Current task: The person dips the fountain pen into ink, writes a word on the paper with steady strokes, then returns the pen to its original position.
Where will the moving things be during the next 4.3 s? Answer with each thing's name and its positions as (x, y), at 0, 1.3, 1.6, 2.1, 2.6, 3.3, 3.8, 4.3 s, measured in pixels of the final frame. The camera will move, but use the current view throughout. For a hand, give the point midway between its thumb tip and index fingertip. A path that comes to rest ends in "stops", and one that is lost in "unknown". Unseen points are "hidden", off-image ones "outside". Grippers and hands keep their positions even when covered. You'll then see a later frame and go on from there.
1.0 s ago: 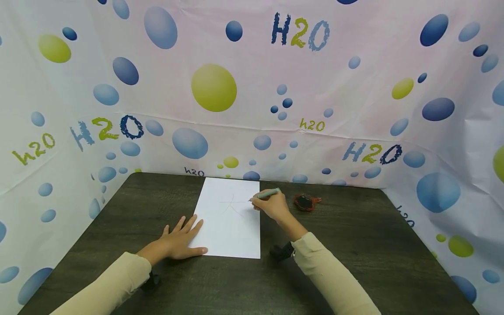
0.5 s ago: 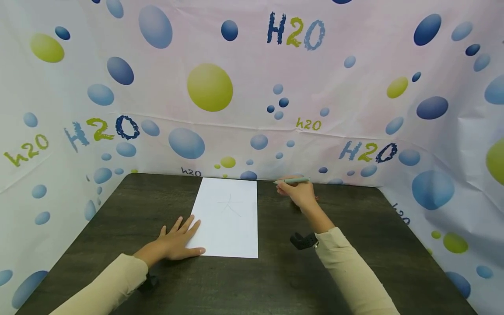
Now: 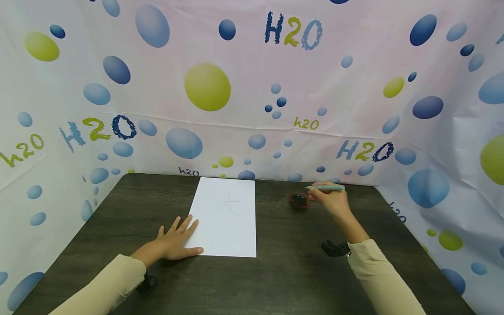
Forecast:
pale green fountain pen: (326, 187) (341, 212) (335, 214) (332, 216) (331, 213) (323, 207) stops
right hand: (310, 188) (335, 201) (334, 202) (331, 207) (326, 205) (321, 203) stops

